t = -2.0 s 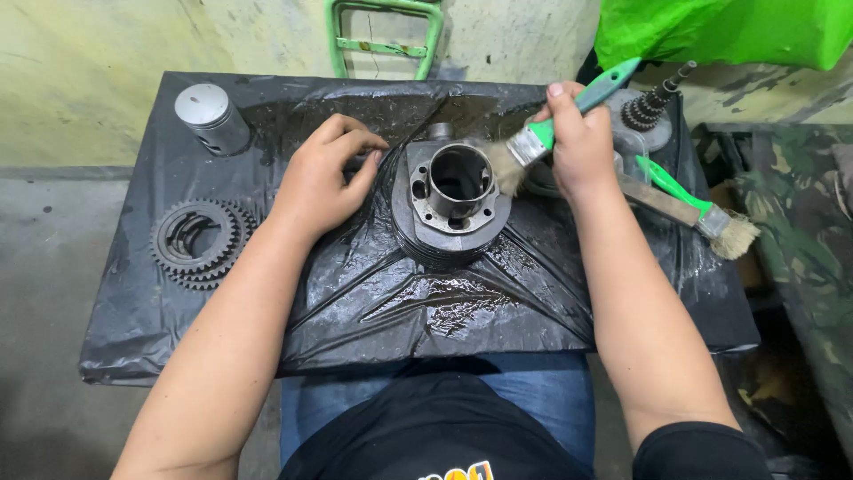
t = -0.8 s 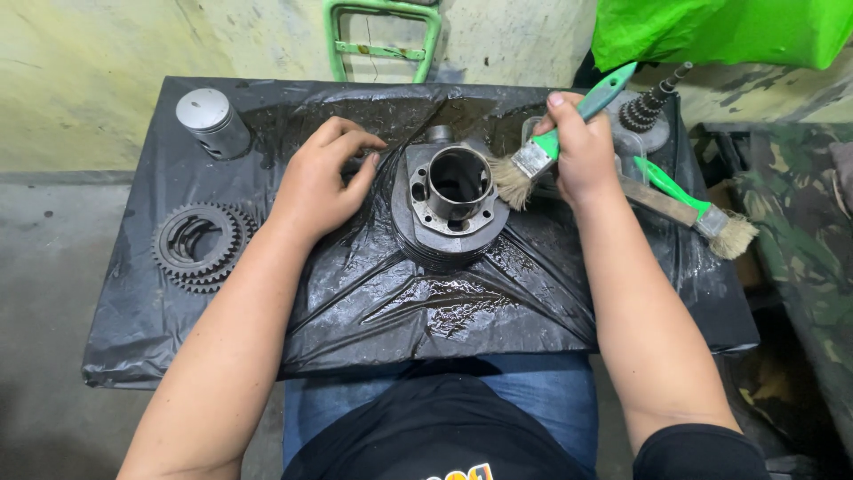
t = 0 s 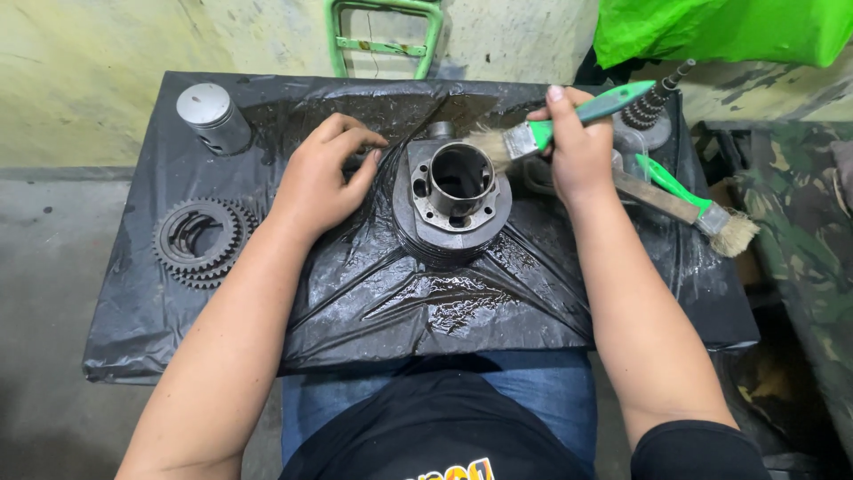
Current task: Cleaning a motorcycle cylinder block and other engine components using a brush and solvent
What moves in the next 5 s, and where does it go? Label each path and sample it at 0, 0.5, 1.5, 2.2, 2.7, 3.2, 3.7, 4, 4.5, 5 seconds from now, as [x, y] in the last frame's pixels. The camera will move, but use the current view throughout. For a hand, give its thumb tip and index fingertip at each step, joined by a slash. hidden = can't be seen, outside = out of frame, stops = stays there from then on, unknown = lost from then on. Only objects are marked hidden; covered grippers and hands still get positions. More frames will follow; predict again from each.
green and teal handled paintbrush: [553, 129] [599, 117] [558, 131] [555, 129] [599, 101] [636, 106] [554, 133] [544, 130] [544, 131] [563, 135]
right hand: [554, 90]/[544, 104] [639, 60]/[589, 110] [559, 94]/[542, 123] [561, 88]/[539, 118] [622, 60]/[580, 92] [661, 63]/[618, 96] [546, 106]/[552, 124] [536, 107]/[534, 126] [543, 99]/[538, 114] [568, 89]/[547, 122]

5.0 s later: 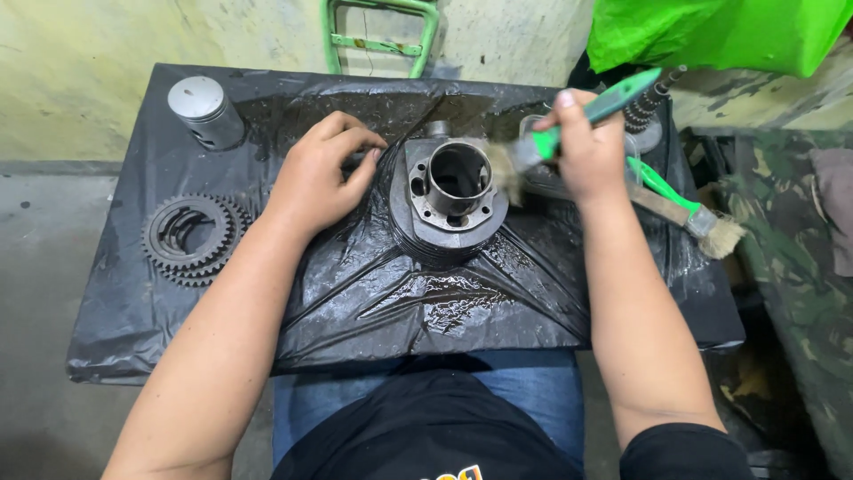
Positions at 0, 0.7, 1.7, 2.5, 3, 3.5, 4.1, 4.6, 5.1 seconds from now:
green and teal handled paintbrush: [560, 136] [538, 128] [560, 131] [565, 149] [562, 158] [562, 150] [559, 141] [578, 130] [559, 137]
right hand: [565, 91]/[544, 124] [532, 111]/[530, 116] [573, 93]/[559, 110] [566, 104]/[548, 141] [559, 112]/[541, 154] [565, 102]/[542, 143] [567, 98]/[538, 132] [594, 90]/[568, 121] [565, 99]/[536, 132]

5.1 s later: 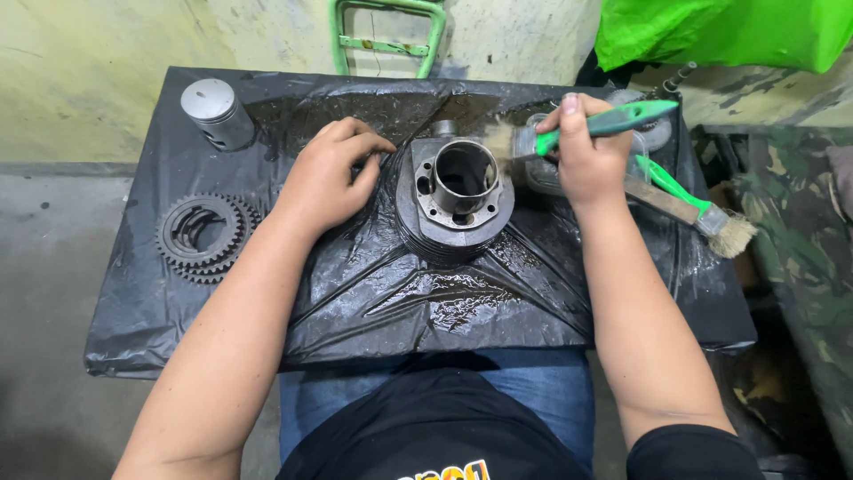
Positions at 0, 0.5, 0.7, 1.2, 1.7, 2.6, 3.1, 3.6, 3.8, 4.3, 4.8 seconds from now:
green and teal handled paintbrush: [565, 136] [601, 108] [582, 114] [542, 133] [560, 135] [569, 136] [558, 181] [544, 183] [549, 165] [539, 170] [518, 99]
right hand: [570, 98]/[542, 131] [614, 67]/[581, 105] [601, 78]/[564, 107] [543, 101]/[517, 122] [575, 90]/[537, 126] [553, 123]/[540, 130] [537, 150]/[549, 184] [524, 149]/[533, 192] [544, 130]/[560, 179] [529, 131]/[522, 178] [510, 67]/[496, 102]

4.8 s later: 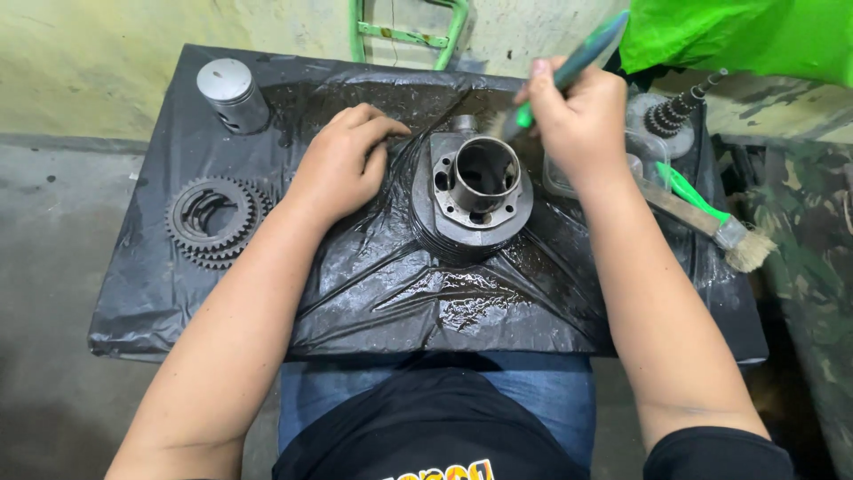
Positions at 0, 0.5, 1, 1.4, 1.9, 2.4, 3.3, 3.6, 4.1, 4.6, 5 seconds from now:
green and teal handled paintbrush: [544, 96] [467, 81] [436, 79] [444, 78] [454, 82] [437, 99] [409, 166] [397, 156] [406, 183] [385, 181] [369, 170]
left hand: [377, 147]/[406, 133] [376, 133]/[384, 88] [376, 132]/[384, 92] [377, 131]/[388, 102] [378, 134]/[391, 112] [380, 133]/[392, 115] [374, 140]/[390, 119] [375, 144]/[386, 130] [376, 133]/[386, 123] [378, 146]/[389, 127] [380, 137]/[391, 118]
right hand: [538, 62]/[521, 98] [445, 57]/[493, 89] [423, 76]/[456, 91] [434, 75]/[467, 85] [443, 61]/[452, 96] [418, 72]/[473, 98] [391, 162]/[442, 163] [380, 161]/[413, 152] [381, 172]/[429, 172] [368, 181]/[404, 172] [362, 182]/[391, 171]

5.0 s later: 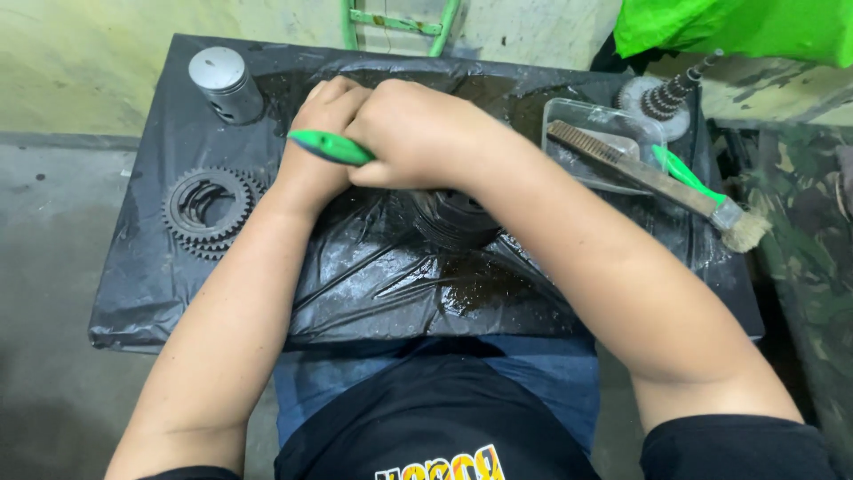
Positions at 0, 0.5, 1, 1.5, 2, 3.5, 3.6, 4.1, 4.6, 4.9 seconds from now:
green and teal handled paintbrush: [365, 159] [365, 158] [364, 161] [363, 188] [473, 208] [483, 71] [462, 75] [452, 89] [535, 88] [583, 146]
left hand: [375, 125]/[385, 106] [379, 135]/[382, 126] [385, 153]/[381, 123] [382, 140]/[379, 123] [381, 129]/[392, 121] [370, 129]/[398, 109] [369, 128]/[397, 109] stops
right hand: [359, 171]/[388, 159] [360, 174]/[399, 159] [347, 173]/[381, 159] [353, 205]/[372, 181] [436, 208]/[458, 222] [465, 40]/[461, 78] [437, 45]/[442, 87] [434, 72]/[436, 97] [528, 59]/[513, 93] [582, 111]/[562, 146]

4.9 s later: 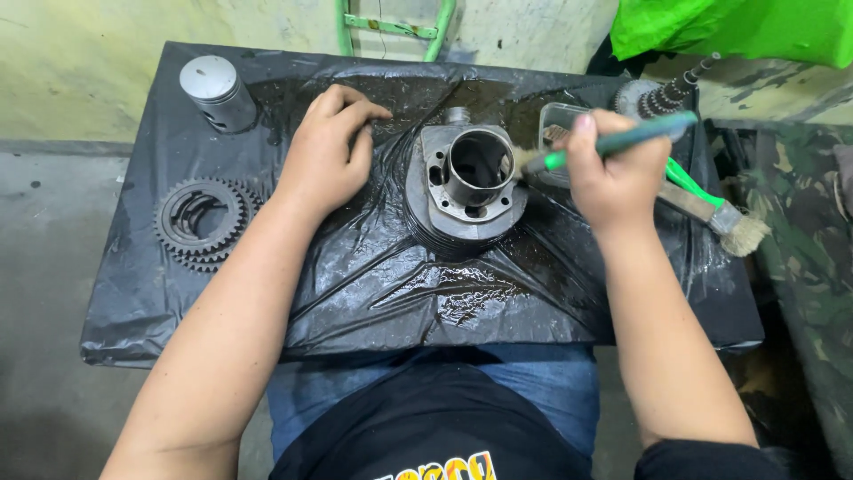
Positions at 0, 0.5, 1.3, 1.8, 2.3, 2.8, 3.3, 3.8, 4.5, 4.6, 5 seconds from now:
green and teal handled paintbrush: [581, 152] [546, 260] [583, 219] [598, 204] [631, 130] [620, 111] [626, 130] [569, 129] [512, 238] [502, 238] [489, 251]
right hand: [579, 116]/[559, 151] [554, 227]/[528, 251] [602, 190]/[562, 205] [622, 172]/[578, 190] [645, 98]/[606, 109] [634, 92]/[617, 90] [642, 95]/[620, 118] [585, 134]/[586, 100] [515, 259]/[516, 236] [507, 255]/[500, 246] [488, 268]/[486, 259]

